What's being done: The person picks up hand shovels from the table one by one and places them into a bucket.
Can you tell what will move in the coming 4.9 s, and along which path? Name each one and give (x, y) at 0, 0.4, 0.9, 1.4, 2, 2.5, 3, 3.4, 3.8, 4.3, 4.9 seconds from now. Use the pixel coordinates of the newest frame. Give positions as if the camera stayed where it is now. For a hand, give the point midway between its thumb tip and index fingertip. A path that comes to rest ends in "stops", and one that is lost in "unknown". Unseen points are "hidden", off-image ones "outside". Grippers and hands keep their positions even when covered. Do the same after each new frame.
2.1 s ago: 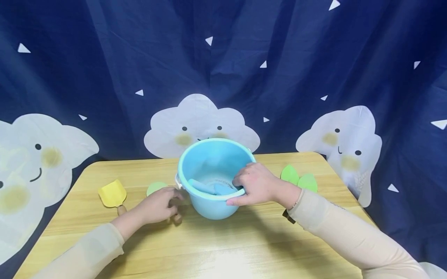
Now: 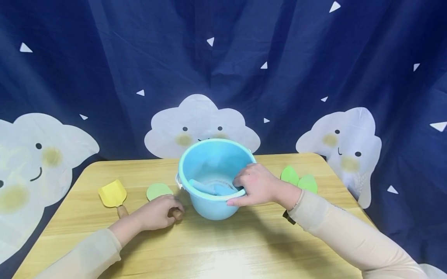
green hand shovel with wooden handle: (166, 201) (163, 200) (159, 198) (159, 194) (159, 191) (162, 194) (163, 194) (163, 189) (163, 182) (163, 172) hidden
left hand: (176, 217) (173, 213) (170, 204) (170, 195) (167, 186) (165, 182) (165, 178) (163, 172) (161, 165) (161, 155) unknown

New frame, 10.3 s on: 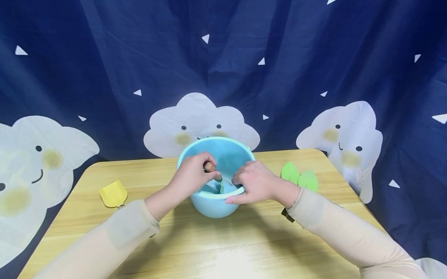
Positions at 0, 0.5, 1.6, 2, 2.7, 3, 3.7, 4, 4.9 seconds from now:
green hand shovel with wooden handle: (219, 181) (221, 182) (219, 188) (219, 190) stops
left hand: (216, 172) (216, 180) (216, 190) (214, 192) (214, 192) (214, 193) (215, 191) (215, 190) (218, 174)

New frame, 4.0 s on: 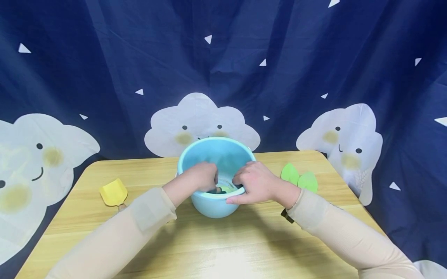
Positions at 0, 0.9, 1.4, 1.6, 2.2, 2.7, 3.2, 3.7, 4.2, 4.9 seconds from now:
left hand: (216, 189) (219, 174) (223, 164) (223, 164) (211, 167) (192, 169) (169, 172) (150, 180) (132, 193) (126, 208)

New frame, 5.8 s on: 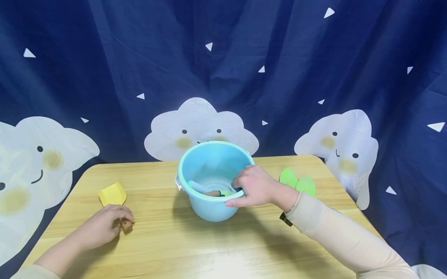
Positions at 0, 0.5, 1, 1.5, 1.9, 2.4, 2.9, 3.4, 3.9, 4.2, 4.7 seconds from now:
yellow hand shovel with wooden handle: (119, 207) (119, 206) (120, 207) (119, 207) (119, 208) (121, 209) (126, 210) (130, 209) (134, 207) (139, 205) (150, 206)
left hand: (122, 226) (124, 224) (128, 224) (130, 223) (132, 223) (136, 221) (140, 216) (142, 211) (142, 205) (144, 201) (144, 196)

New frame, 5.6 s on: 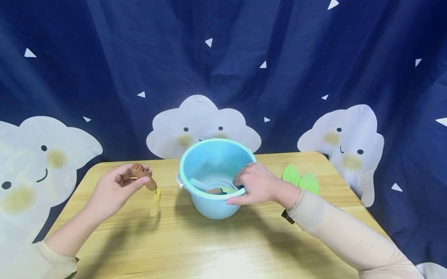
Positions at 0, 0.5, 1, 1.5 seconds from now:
yellow hand shovel with wooden handle: (155, 190) (156, 176) (158, 159) (167, 144)
left hand: (146, 176) (144, 158) (143, 138) (153, 120)

